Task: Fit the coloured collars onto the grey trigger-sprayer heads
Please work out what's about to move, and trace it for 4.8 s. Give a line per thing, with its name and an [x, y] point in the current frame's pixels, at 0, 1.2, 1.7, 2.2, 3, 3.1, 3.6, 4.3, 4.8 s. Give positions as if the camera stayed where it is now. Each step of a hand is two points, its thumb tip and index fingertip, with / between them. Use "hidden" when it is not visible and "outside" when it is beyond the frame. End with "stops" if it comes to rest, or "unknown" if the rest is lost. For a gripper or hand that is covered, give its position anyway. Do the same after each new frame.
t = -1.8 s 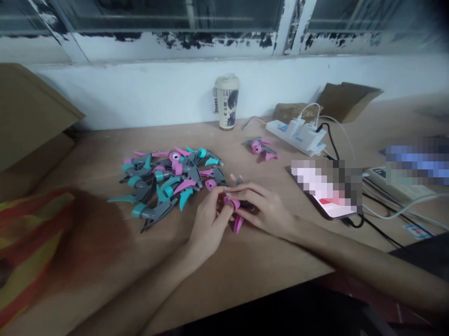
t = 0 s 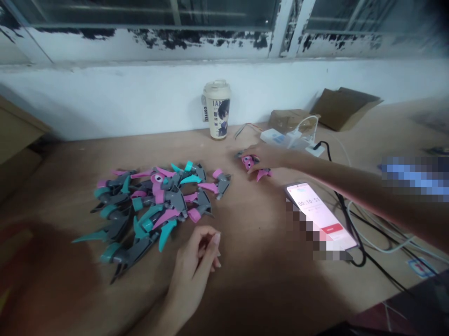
grey sprayer head with pink collar: [254, 165] [237, 245] [236, 240] [239, 243] [237, 238] [236, 237] [240, 222] [238, 239] [240, 241]
small white gasket: hidden hidden hidden hidden hidden hidden [213, 218] [226, 235] [229, 238]
left hand: [216, 239]/[219, 241] [221, 240]/[222, 231] [225, 247]/[224, 236] [229, 248]/[227, 240] [220, 237]/[222, 237] [220, 237]/[222, 239] [205, 224]/[208, 228] [224, 237]/[218, 244] [224, 239]/[219, 240]
right hand: [249, 172]/[240, 158] [224, 253]/[225, 234] [223, 258]/[224, 236] [225, 262]/[225, 240] [230, 237]/[228, 232] [230, 237]/[225, 229] [232, 231]/[232, 210] [229, 257]/[225, 229] [228, 256]/[226, 232]

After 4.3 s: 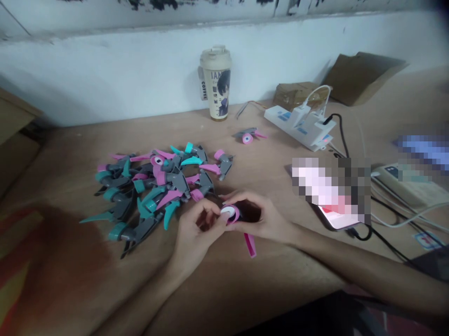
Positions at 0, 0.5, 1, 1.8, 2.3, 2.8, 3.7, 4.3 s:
grey sprayer head with pink collar: [240, 216] [242, 217] [244, 216] [242, 215] [241, 190] [196, 154] hidden hidden
grey sprayer head with pink collar: [248, 136] [248, 136] [248, 136] [248, 136] [248, 136] [248, 136] [249, 134] [242, 222]
small white gasket: [227, 213] [231, 215] [233, 214] [231, 212] [235, 185] hidden hidden hidden
small white gasket: [247, 138] [247, 138] [247, 138] [247, 138] [247, 138] [247, 138] [245, 132] [232, 219]
left hand: [225, 214]/[220, 221] [226, 217]/[220, 217] [223, 219]/[225, 217] [225, 218]/[229, 212] [215, 215]/[221, 208] [223, 224]/[229, 237] [223, 219]/[228, 231] [226, 218]/[223, 222]
right hand: [231, 232]/[226, 206] [230, 232]/[227, 209] [232, 226]/[228, 208] [230, 221]/[228, 205] [229, 196]/[232, 181] [193, 160]/[197, 147] [246, 140]/[243, 134] [235, 227]/[224, 217]

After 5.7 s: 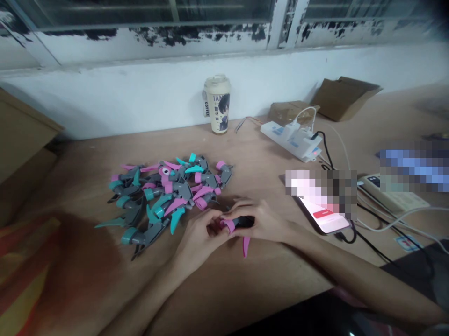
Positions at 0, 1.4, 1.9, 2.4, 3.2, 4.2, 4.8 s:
left hand: [228, 228]/[228, 223] [228, 228]/[228, 223] [226, 227]/[227, 223] [223, 229]/[229, 218] [225, 223]/[231, 222] [222, 223]/[225, 227] [218, 226]/[227, 225]
right hand: [230, 238]/[225, 223] [229, 240]/[223, 224] [231, 239]/[222, 223] [235, 233]/[227, 211] [236, 234]/[227, 213] [234, 238]/[226, 221] [235, 235]/[226, 213]

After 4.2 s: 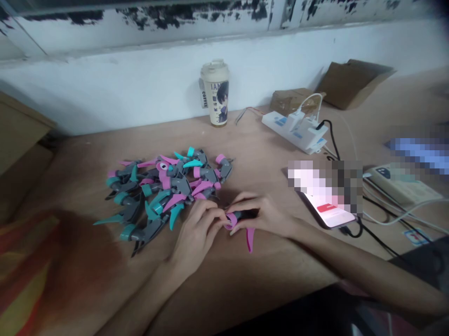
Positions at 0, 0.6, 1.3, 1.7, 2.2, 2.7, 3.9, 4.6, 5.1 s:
grey sprayer head with pink collar: [240, 219] [238, 214] [238, 214] [241, 215] [241, 218] [241, 220] [237, 217] [217, 167] [206, 166]
small white gasket: hidden [224, 213] [229, 214] [231, 218] hidden hidden hidden [213, 165] hidden
left hand: [221, 219]/[225, 223] [217, 222]/[226, 221] [225, 222]/[226, 224] [224, 220]/[225, 218] [223, 220]/[227, 218] [223, 223]/[225, 224] [224, 217]/[224, 218] [173, 202]/[177, 189] [136, 175]/[121, 167]
right hand: [234, 234]/[226, 217] [235, 231]/[226, 209] [236, 232]/[227, 209] [237, 233]/[226, 211] [233, 231]/[225, 211] [232, 233]/[225, 217] [231, 220]/[225, 210] [213, 173]/[215, 158] [190, 173]/[203, 154]

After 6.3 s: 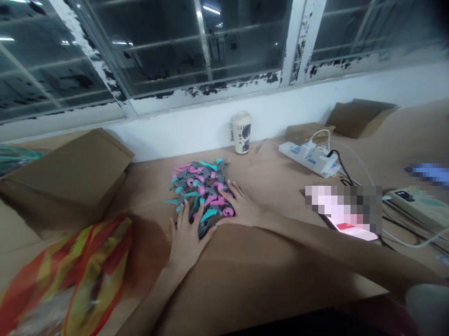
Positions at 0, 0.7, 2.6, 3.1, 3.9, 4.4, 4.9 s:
pile of pink and teal sprayer heads: [201, 191] [198, 185] [204, 191] [241, 185] [267, 172] [266, 176] [266, 176]
grey sprayer head with pink collar: hidden hidden hidden hidden hidden [272, 198] [280, 214]
left hand: [212, 226]/[202, 204] [210, 219]/[198, 196] [186, 155]/[185, 155] [220, 153]/[219, 153] [220, 162]/[216, 160] [233, 211]/[235, 207] [233, 217]/[235, 213]

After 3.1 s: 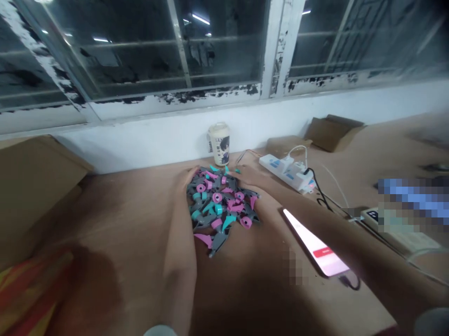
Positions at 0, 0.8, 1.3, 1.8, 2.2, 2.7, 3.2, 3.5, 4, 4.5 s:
pile of pink and teal sprayer heads: [220, 203] [244, 194] [243, 199] stops
grey sprayer head with pink collar: hidden hidden [250, 224] [256, 247] [238, 262] [224, 265] [229, 272] [229, 265] [229, 257] [234, 260]
left hand: [198, 168]/[197, 167] [197, 179]/[194, 176] [204, 243]/[206, 238] [204, 250]/[206, 246] [210, 256]/[212, 253] [214, 266]/[205, 263] [218, 278]/[215, 264] [220, 270]/[218, 258] [209, 255]/[211, 256] [212, 255]/[216, 259]
right hand: [231, 172]/[231, 168] [226, 248]/[218, 231] [242, 237]/[242, 224] [251, 268]/[249, 250] [234, 266]/[227, 246] [213, 280]/[211, 259] [218, 294]/[221, 274] [218, 279]/[220, 263] [219, 266]/[222, 256] [226, 268]/[224, 251]

